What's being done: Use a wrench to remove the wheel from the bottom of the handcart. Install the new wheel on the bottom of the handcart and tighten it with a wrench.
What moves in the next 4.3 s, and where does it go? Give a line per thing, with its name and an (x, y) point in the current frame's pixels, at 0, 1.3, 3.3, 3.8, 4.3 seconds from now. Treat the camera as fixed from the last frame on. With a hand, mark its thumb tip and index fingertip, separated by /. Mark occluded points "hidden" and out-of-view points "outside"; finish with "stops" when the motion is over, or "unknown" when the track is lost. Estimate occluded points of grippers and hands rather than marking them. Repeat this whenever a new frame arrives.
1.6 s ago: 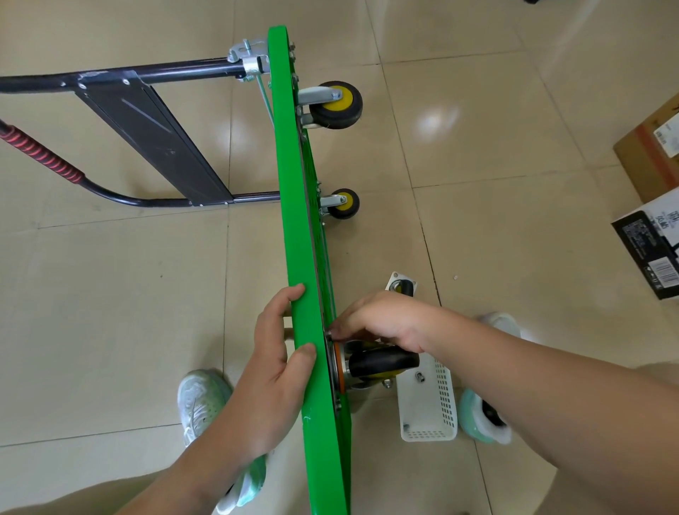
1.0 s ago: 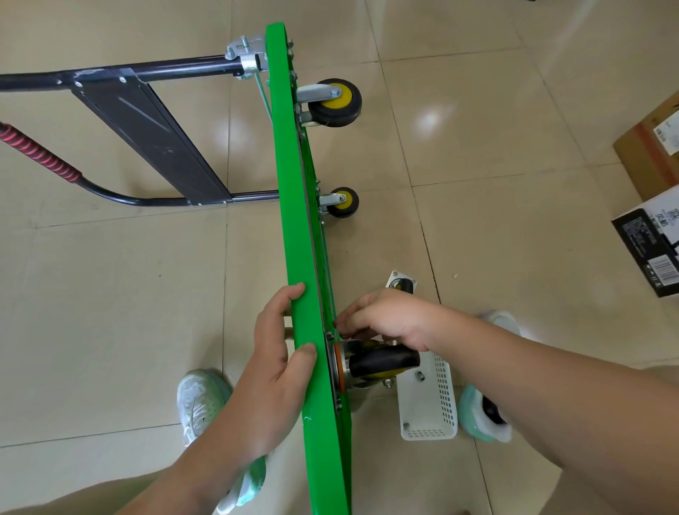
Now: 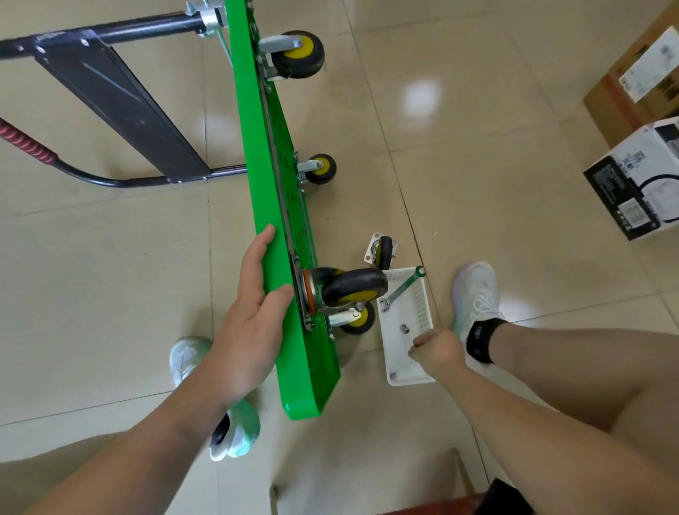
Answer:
old black and yellow caster wheel: (348, 289) (345, 288) (413, 241) (417, 244) (417, 244)
new black and yellow caster wheel: (382, 252) (382, 252) (382, 252) (380, 241) (367, 233)
small steel nut: (413, 347) (416, 367) stops
right hand: (413, 352)/(413, 344) (347, 314)/(331, 276) (410, 243)/(427, 238) (371, 251)/(387, 249) (361, 235)/(371, 231)

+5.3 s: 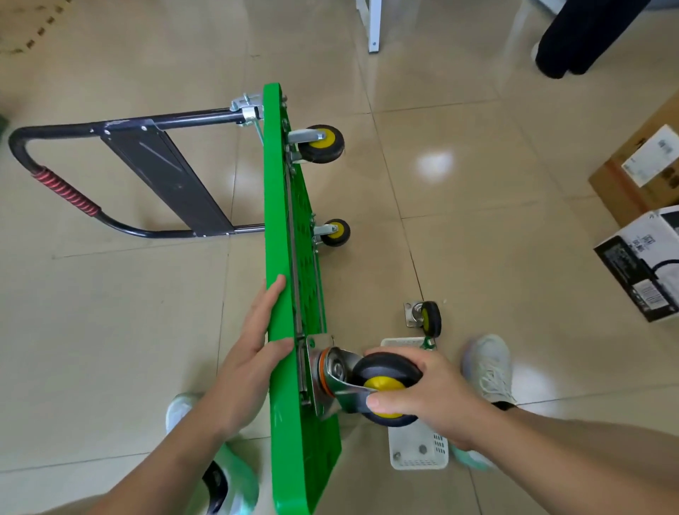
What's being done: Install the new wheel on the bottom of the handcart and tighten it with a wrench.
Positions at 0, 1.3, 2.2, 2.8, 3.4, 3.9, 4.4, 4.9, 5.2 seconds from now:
new black and yellow caster wheel: (368, 383) (355, 383) (354, 384) (356, 386) (345, 369) (341, 366) (342, 367) (343, 368) (347, 370)
right hand: (370, 405)/(362, 359) (355, 399)/(346, 358) (350, 398)/(334, 364) (356, 396)/(339, 370) (348, 398)/(327, 348) (357, 386)/(323, 342) (358, 384)/(326, 341) (352, 389)/(330, 331) (348, 401)/(337, 330)

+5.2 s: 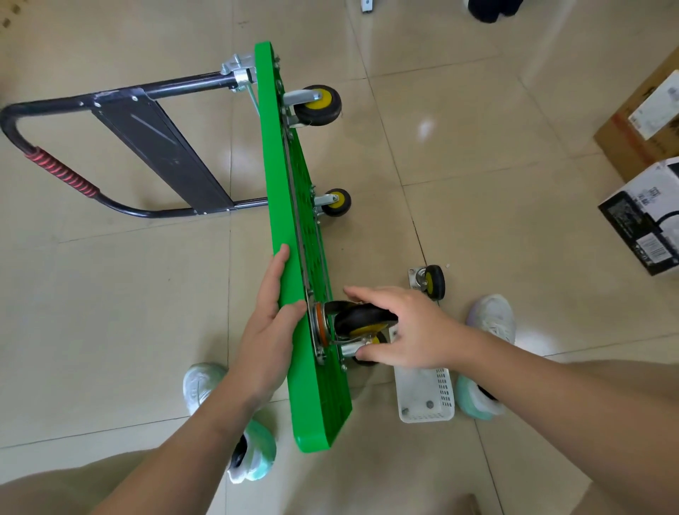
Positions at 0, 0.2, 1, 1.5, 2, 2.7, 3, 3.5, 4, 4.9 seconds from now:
small steel nut: hidden (418, 363) (418, 363) (416, 361) (412, 365) (352, 355) (338, 353) (323, 352) stops
left hand: (301, 303)/(288, 241) (300, 312)/(286, 250) (302, 316)/(288, 257) (309, 315)/(290, 263) (299, 314)/(287, 252) stops
right hand: (357, 351)/(343, 286) (402, 311)/(404, 274) (420, 367)/(421, 363) (420, 361)/(423, 365) (402, 374)/(411, 366) (344, 372)/(349, 344) (330, 365)/(331, 344) (318, 361)/(315, 339) (325, 355)/(318, 350) (322, 356)/(317, 347)

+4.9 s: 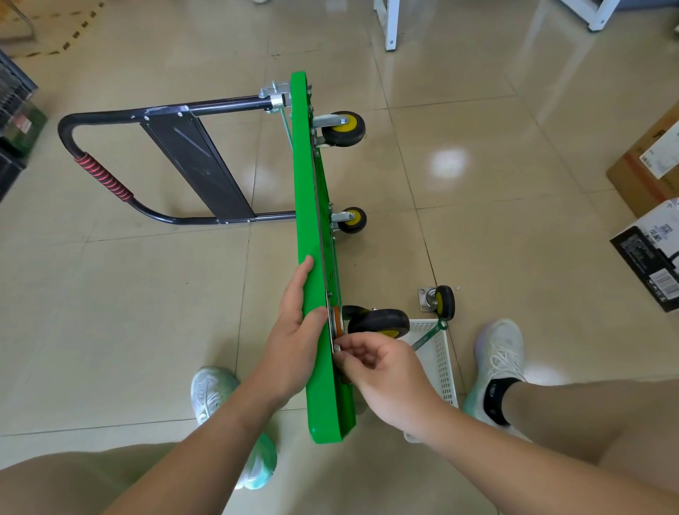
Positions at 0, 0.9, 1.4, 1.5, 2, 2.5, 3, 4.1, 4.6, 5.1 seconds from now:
small steel nut: hidden (424, 378) (424, 378) (424, 378) (424, 378) (424, 378) hidden hidden (425, 282) (334, 290)
left hand: (322, 310)/(313, 253) (321, 310)/(312, 254) (320, 309)/(312, 254) (321, 310)/(312, 254) (320, 310)/(312, 255) (320, 310)/(311, 254) (320, 310)/(315, 255) (309, 321)/(313, 266) (324, 309)/(317, 253) (318, 312)/(312, 255)
right hand: (337, 353)/(331, 346) (338, 350)/(331, 348) (338, 335)/(339, 369) (341, 332)/(338, 366) (339, 348)/(332, 346) (337, 350)/(332, 348) (351, 355)/(343, 349) (426, 379)/(424, 380) (426, 280)/(426, 277) (329, 304)/(335, 288)

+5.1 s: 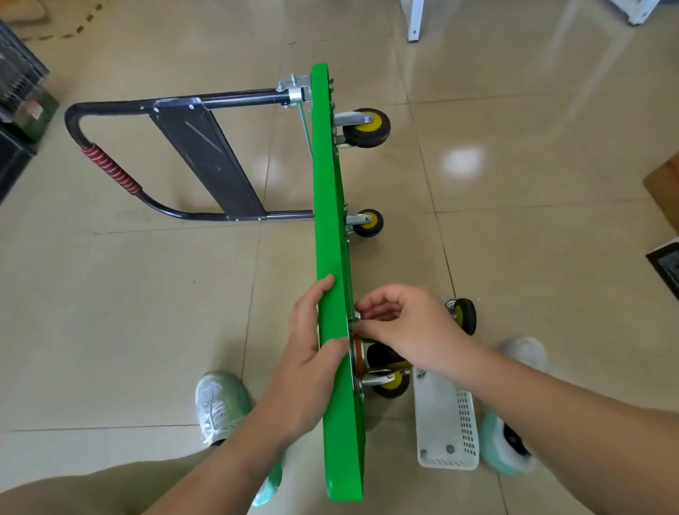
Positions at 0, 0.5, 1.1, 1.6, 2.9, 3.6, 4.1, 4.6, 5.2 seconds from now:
left hand: (339, 344)/(333, 276) (339, 345)/(335, 278) (340, 346)/(336, 277) (340, 344)/(335, 277) (339, 344)/(336, 277) (340, 344)/(336, 275) (345, 346)/(341, 273) (317, 350)/(333, 282) (323, 350)/(337, 280)
right hand: (349, 330)/(357, 312) (348, 321)/(345, 312) (347, 318)/(348, 315) (352, 322)/(351, 308) (351, 319)/(351, 318) (351, 318)/(348, 311) (460, 389)/(459, 385) (425, 454)/(435, 447) (422, 447)/(424, 444)

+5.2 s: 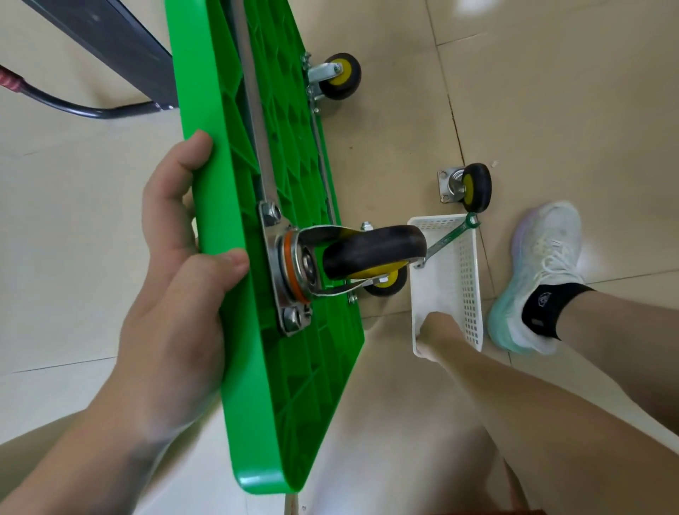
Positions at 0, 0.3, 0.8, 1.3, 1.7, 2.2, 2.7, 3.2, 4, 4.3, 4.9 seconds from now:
small steel nut: (419, 340) (422, 306) (308, 356) (306, 339) (303, 337) (304, 339) (305, 336) (304, 342) (303, 334) stops
left hand: (232, 272)/(212, 142) (236, 260)/(206, 135) (232, 260)/(201, 128) (239, 257)/(210, 131) (236, 258)/(212, 132) (235, 258)/(210, 134) (238, 259)/(211, 133) (237, 259)/(203, 131) (230, 263)/(202, 129) (231, 264)/(203, 130) (235, 260)/(202, 128)
right hand: (425, 339)/(427, 337) (422, 299)/(415, 299) (308, 341)/(321, 314) (320, 317)/(311, 304) (316, 300)/(307, 313) (315, 308)/(310, 308) (316, 311)/(307, 294) (313, 313)/(303, 309) (311, 308)/(305, 309) (306, 305)/(304, 312) (305, 306)/(300, 311)

